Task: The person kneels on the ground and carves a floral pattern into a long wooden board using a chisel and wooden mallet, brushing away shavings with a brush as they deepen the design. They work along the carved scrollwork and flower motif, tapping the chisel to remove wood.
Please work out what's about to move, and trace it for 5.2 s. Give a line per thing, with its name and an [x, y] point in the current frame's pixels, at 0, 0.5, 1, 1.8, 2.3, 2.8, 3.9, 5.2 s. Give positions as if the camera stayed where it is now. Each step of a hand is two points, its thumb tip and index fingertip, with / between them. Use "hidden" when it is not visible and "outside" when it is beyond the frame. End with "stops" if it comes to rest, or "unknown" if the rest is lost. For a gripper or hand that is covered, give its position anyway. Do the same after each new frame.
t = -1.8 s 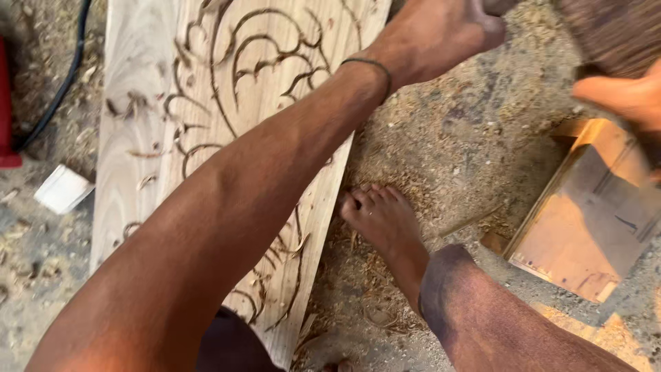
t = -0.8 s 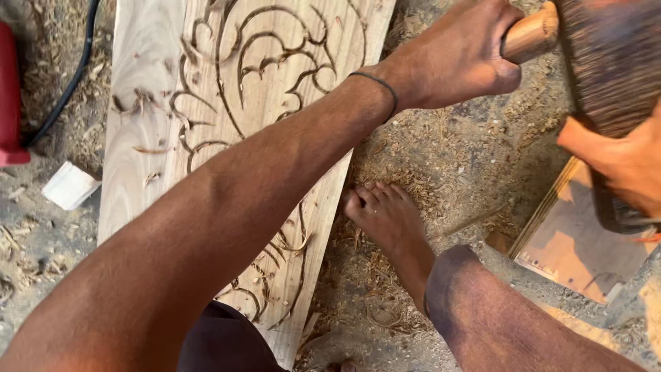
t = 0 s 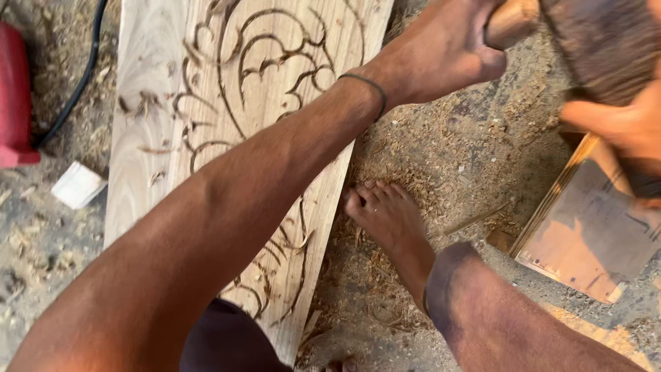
chisel with wooden handle: [509, 22] [515, 34] [517, 45] [508, 58] [498, 41] [493, 43] [466, 32] [428, 28]
dark wooden block mallet: [609, 67] [642, 155] [599, 77] [598, 71] [633, 149] [596, 144] [591, 122] [567, 3]
left hand: [488, 59]/[506, 15] [491, 71]/[489, 48] [493, 87]/[485, 65] [490, 92]/[483, 72] [478, 82]/[483, 51] [478, 92]/[477, 61] [455, 76]/[442, 56] [424, 69]/[423, 42]
right hand: [378, 211]/[359, 189] [373, 208]/[360, 191] [376, 211]/[361, 191] [380, 207]/[365, 189] [375, 199]/[363, 185] [377, 200]/[367, 185] [378, 202]/[368, 188] [385, 205]/[372, 186]

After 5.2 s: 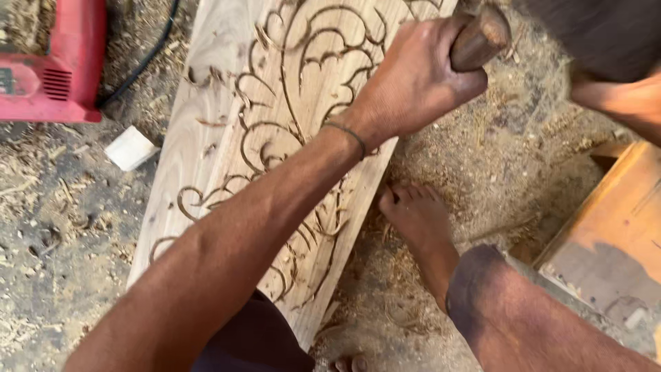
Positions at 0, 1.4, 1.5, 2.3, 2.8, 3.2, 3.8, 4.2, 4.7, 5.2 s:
chisel with wooden handle: [478, 41] [437, 50] [432, 47] [400, 16] [452, 52] [436, 41] [407, 39] [380, 35] outside outside
dark wooden block mallet: [604, 36] [522, 39] [564, 32] [566, 73] [624, 125] [631, 76] [522, 14] [546, 2] [483, 115] [455, 154]
left hand: [469, 79]/[469, 54] [440, 81]/[437, 69] [435, 80]/[428, 69] [419, 35]/[399, 33] [446, 76]/[448, 52] [440, 73]/[432, 50] [414, 63]/[406, 51] [389, 60]/[384, 56] outside/[353, 2] outside
right hand: [401, 212]/[391, 192] [399, 208]/[393, 190] [399, 211]/[391, 191] [402, 210]/[393, 194] [402, 214]/[390, 192] [409, 210]/[398, 191] [409, 213]/[401, 194] [407, 212]/[397, 197] [459, 153]/[482, 61] [442, 192]/[467, 128]

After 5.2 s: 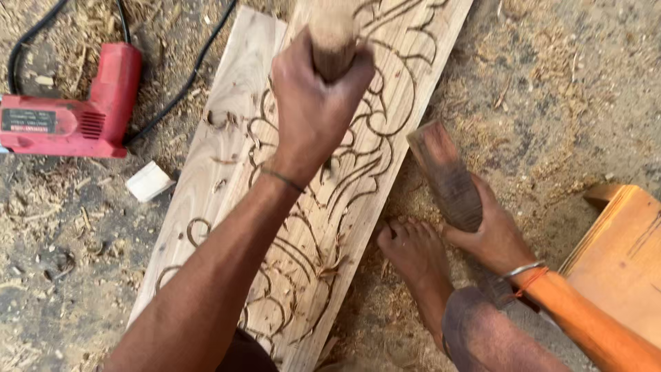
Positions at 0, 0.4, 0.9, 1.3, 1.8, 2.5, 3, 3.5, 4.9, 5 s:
chisel with wooden handle: [333, 50] [301, 36] [274, 6] [320, 14] [394, 26] [482, 177] [489, 170] [527, 134] [557, 113] [558, 98]
dark wooden block mallet: [454, 191] [454, 187] [441, 201] [440, 214] [450, 218] [467, 249] [475, 255] [567, 214] [631, 147] [637, 136]
left hand: [365, 36]/[345, 37] [346, 6]/[333, 35] outside/[304, 4] outside/[357, 33] [429, 51]/[416, 27] [512, 190]/[517, 167] [526, 190]/[535, 162] [553, 145]/[546, 117] [524, 145]/[531, 119] [522, 127]/[532, 94]
right hand: [442, 228]/[465, 166] [446, 228]/[465, 177] [432, 243]/[452, 199] [431, 256]/[454, 210] [435, 259]/[460, 221] [445, 261]/[468, 230] [456, 265]/[481, 244] [451, 251]/[470, 218] [400, 250]/[410, 237] [395, 250]/[408, 239]

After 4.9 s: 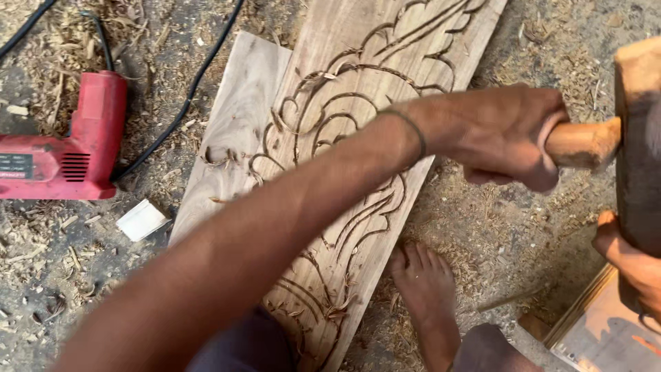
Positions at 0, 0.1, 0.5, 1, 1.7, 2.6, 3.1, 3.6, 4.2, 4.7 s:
chisel with wooden handle: [576, 144] [579, 129] [578, 106] [571, 92] [553, 84] [536, 84] [538, 80] [526, 81] [512, 60] [495, 57]
dark wooden block mallet: [640, 165] [647, 154] [634, 196] [619, 246] [614, 224] [646, 98] [610, 199] [606, 98] [602, 166] [593, 82]
left hand: [541, 177]/[546, 144] [540, 160]/[550, 120] [538, 139]/[539, 114] [530, 124]/[524, 114] [519, 122]/[520, 96] [506, 116]/[507, 98] [510, 113]/[511, 76] [499, 111]/[505, 87] [493, 97]/[492, 71] [481, 94]/[487, 53]
right hand: [401, 262]/[411, 247] [397, 261]/[409, 248] [391, 265]/[403, 250] [406, 278]/[398, 252] [389, 266]/[400, 249] [404, 274]/[394, 248] [411, 281]/[399, 253] [402, 270]/[397, 248] [411, 281]/[399, 251] [404, 268]/[400, 248]

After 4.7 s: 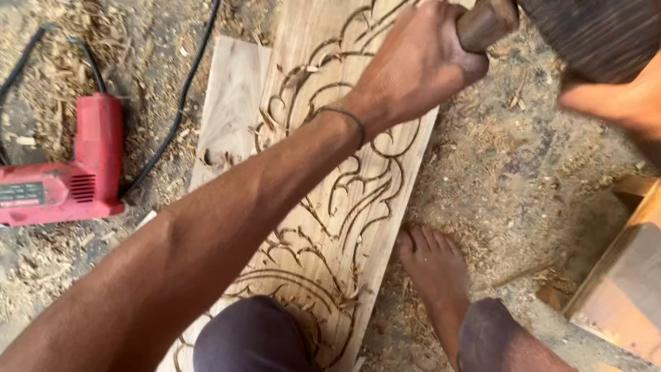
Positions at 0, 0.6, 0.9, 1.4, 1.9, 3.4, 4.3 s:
chisel with wooden handle: [484, 25] [478, 15] [469, 19] [451, 19] [422, 13] [382, 13] [230, 54]
dark wooden block mallet: [599, 36] [618, 104] [649, 103] [563, 21] [590, 4] [631, 33] [590, 36]
left hand: [473, 66]/[476, 22] [462, 54]/[463, 9] [457, 59]/[458, 13] [449, 56]/[441, 21] [424, 44]/[414, 9] [392, 36]/[382, 41] [267, 46]/[259, 71]

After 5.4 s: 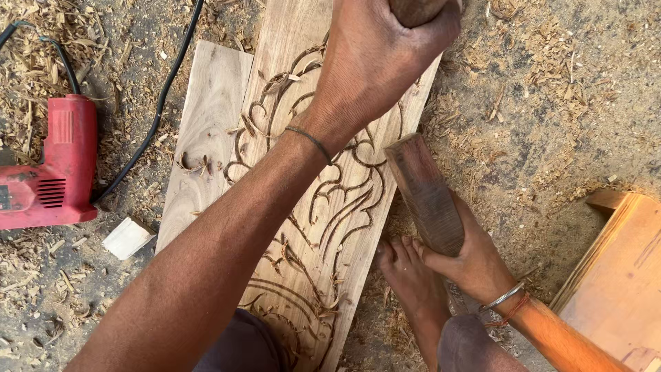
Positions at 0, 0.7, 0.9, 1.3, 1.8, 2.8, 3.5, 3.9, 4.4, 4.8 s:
chisel with wooden handle: [416, 10] [469, 19] [479, 14] [488, 16] [498, 18] [533, 40] [534, 48] [527, 50] [511, 49] [509, 57]
dark wooden block mallet: [429, 202] [637, 130] [642, 129] [650, 127] [617, 33] [619, 166] [619, 190] [602, 81] [614, 63] [637, 85]
left hand: [454, 17]/[429, 24] [485, 47]/[469, 25] [490, 38]/[466, 46] [507, 18]/[485, 39] [504, 19]/[488, 38] [509, 76]/[513, 34] [499, 84]/[497, 62] [505, 91]/[503, 59] [490, 87]/[492, 54] [481, 95]/[479, 75]
right hand: [422, 255]/[446, 194] [389, 253]/[402, 241] [393, 251]/[406, 237] [393, 253]/[405, 239] [392, 257]/[397, 241] [398, 261]/[395, 242] [393, 258]/[398, 240] [392, 258]/[393, 237] [391, 259]/[392, 239] [399, 260]/[393, 238]

